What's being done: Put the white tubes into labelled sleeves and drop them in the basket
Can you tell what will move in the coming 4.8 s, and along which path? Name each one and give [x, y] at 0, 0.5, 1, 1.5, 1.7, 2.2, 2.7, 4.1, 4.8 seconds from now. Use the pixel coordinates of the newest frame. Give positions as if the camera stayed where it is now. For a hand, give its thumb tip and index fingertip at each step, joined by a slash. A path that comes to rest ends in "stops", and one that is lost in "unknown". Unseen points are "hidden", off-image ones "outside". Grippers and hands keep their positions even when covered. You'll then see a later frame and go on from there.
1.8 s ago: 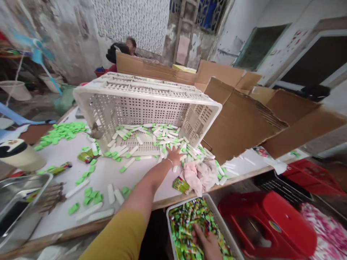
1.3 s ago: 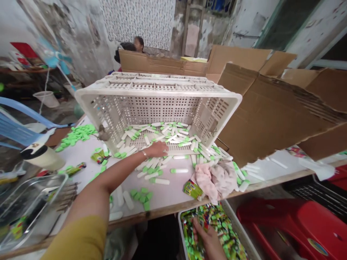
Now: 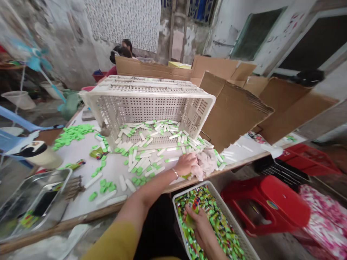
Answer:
bunch of printed green sleeves: [191, 211] [200, 206] [202, 189] [200, 196] [197, 198] [200, 199] [204, 202] [200, 199] [219, 204]
white tube with green cap: hidden hidden hidden [180, 196] [181, 204] [180, 211] [176, 192] [188, 198] [204, 207]
right hand: [186, 204]/[188, 208] [194, 200]/[195, 204] [193, 189]/[195, 192] [192, 198]/[192, 198] [190, 203]/[189, 201] [189, 204]/[189, 197] [194, 201]/[192, 200] [190, 206]/[189, 201] [214, 205]/[213, 207]

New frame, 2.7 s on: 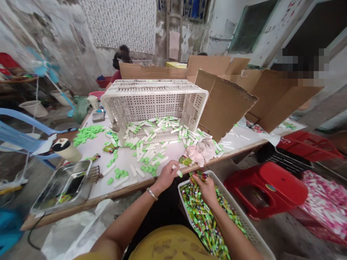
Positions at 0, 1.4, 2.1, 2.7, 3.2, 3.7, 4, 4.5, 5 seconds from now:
bunch of printed green sleeves: [200, 176] [196, 172] [214, 179] [200, 169] [190, 164] [191, 164] [191, 167] [197, 170] [196, 173]
white tube with green cap: [177, 170] [187, 173] [201, 183] hidden hidden hidden hidden hidden hidden
white tube with green cap: hidden hidden hidden [163, 156] [172, 163] [176, 169] [177, 171] [176, 164] [179, 160]
left hand: [178, 167]/[179, 166] [186, 169]/[188, 168] [200, 178]/[202, 177] [163, 159]/[164, 160] [171, 163]/[173, 158] [185, 166]/[182, 167] [187, 167]/[183, 168] [177, 158]/[176, 155] [177, 153]/[176, 152]
right hand: [192, 176]/[191, 176] [188, 178]/[188, 176] [210, 181]/[209, 183] [194, 169]/[195, 170] [184, 168]/[184, 165] [185, 169]/[184, 166] [183, 171]/[184, 169] [191, 170]/[189, 171] [188, 174]/[187, 174]

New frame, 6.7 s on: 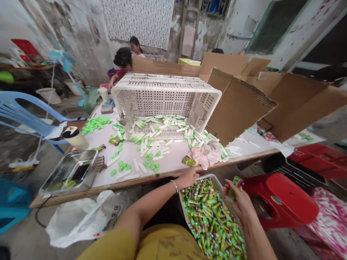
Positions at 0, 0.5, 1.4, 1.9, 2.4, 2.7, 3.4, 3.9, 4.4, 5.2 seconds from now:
bunch of printed green sleeves: [236, 186] [194, 168] [196, 171] [196, 168] [200, 172] [201, 175] [199, 173] [199, 170] [230, 181] [186, 169]
white tube with green cap: hidden hidden [186, 163] [183, 161] [181, 159] [182, 164] [187, 168] [191, 174] [204, 185] hidden
left hand: [196, 174]/[197, 173] [158, 158]/[159, 158] [190, 170]/[186, 170] unknown
right hand: [227, 182]/[227, 180] [187, 169]/[189, 170] [191, 174]/[190, 171] [193, 168]/[190, 167] [192, 173]/[192, 172] [193, 176]/[192, 175] [192, 178]/[190, 176] [195, 175]/[191, 174] [219, 177]/[218, 179] [178, 172]/[182, 172]

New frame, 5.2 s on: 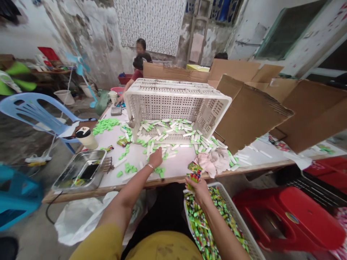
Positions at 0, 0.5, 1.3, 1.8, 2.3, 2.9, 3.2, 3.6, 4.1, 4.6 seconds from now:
bunch of printed green sleeves: [194, 176] [191, 172] [198, 172] [202, 180] [199, 179] [197, 177] [199, 176] [213, 189] [215, 190] [229, 198]
white tube with green cap: hidden [173, 180] [178, 170] [182, 165] [186, 171] [188, 177] [186, 178] [205, 203] [208, 204] hidden
left hand: [160, 158]/[162, 150] [184, 174]/[182, 174] [177, 162]/[178, 161] [178, 155]/[178, 155] [185, 163]/[185, 162] [189, 173]/[189, 173] [186, 172]/[187, 173] [206, 193]/[206, 189] [215, 213]/[211, 189] [162, 160]/[164, 159]
right hand: [185, 178]/[189, 179] [180, 178]/[181, 173] [193, 176]/[191, 177] [195, 180]/[193, 179] [194, 181]/[190, 179] [190, 182]/[189, 180] [192, 182]/[189, 180] [203, 194]/[202, 191] [208, 194]/[207, 194] [221, 196]/[221, 193]

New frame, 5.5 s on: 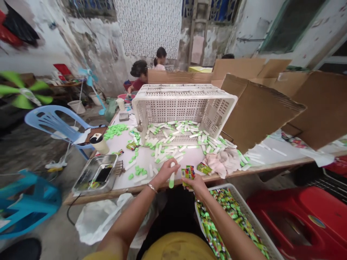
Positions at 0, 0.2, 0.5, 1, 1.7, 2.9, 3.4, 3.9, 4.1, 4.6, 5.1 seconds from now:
bunch of printed green sleeves: [188, 173] [189, 175] [199, 172] [203, 171] [214, 180] [211, 178] [212, 181] [217, 180] [231, 186] [231, 185] [204, 173]
white tube with green cap: [172, 176] [174, 181] [179, 184] [183, 187] [191, 174] [199, 176] [202, 180] [208, 185] [220, 194] hidden hidden
left hand: [180, 166]/[180, 165] [185, 171]/[183, 173] [189, 172]/[187, 175] [197, 176]/[193, 179] [192, 170]/[191, 166] [196, 171]/[197, 172] [200, 174]/[201, 175] [207, 179]/[209, 178] [215, 183]/[217, 186] [187, 164]/[187, 163] [183, 163]/[183, 159]
right hand: [181, 178]/[184, 177] [182, 179]/[183, 176] [188, 177]/[190, 175] [199, 171]/[198, 175] [205, 180]/[204, 178] [203, 183]/[201, 181] [205, 185]/[204, 184] [210, 186]/[207, 183] [220, 187]/[218, 186] [225, 184]/[223, 182] [197, 174]/[200, 174]

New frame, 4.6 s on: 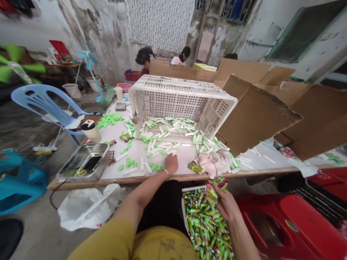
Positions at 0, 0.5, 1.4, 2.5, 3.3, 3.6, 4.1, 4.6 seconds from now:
bunch of printed green sleeves: [219, 186] [194, 172] [200, 176] [206, 178] [204, 178] [204, 177] [205, 179] [241, 199]
white tube with green cap: hidden hidden [176, 164] [185, 167] [190, 172] [190, 175] [197, 185] hidden
left hand: [179, 161]/[179, 160] [175, 160]/[176, 156] [178, 160]/[176, 154] [185, 160]/[185, 161] [190, 162]/[191, 164] [188, 166]/[188, 167] [195, 179]/[197, 175] [210, 187]/[209, 191]
right hand: [212, 184]/[211, 182] [187, 172]/[189, 172] [191, 176]/[191, 176] [197, 180]/[197, 179] [197, 184]/[195, 179] [194, 181]/[194, 179] [198, 184]/[196, 181] [230, 191]/[230, 194]

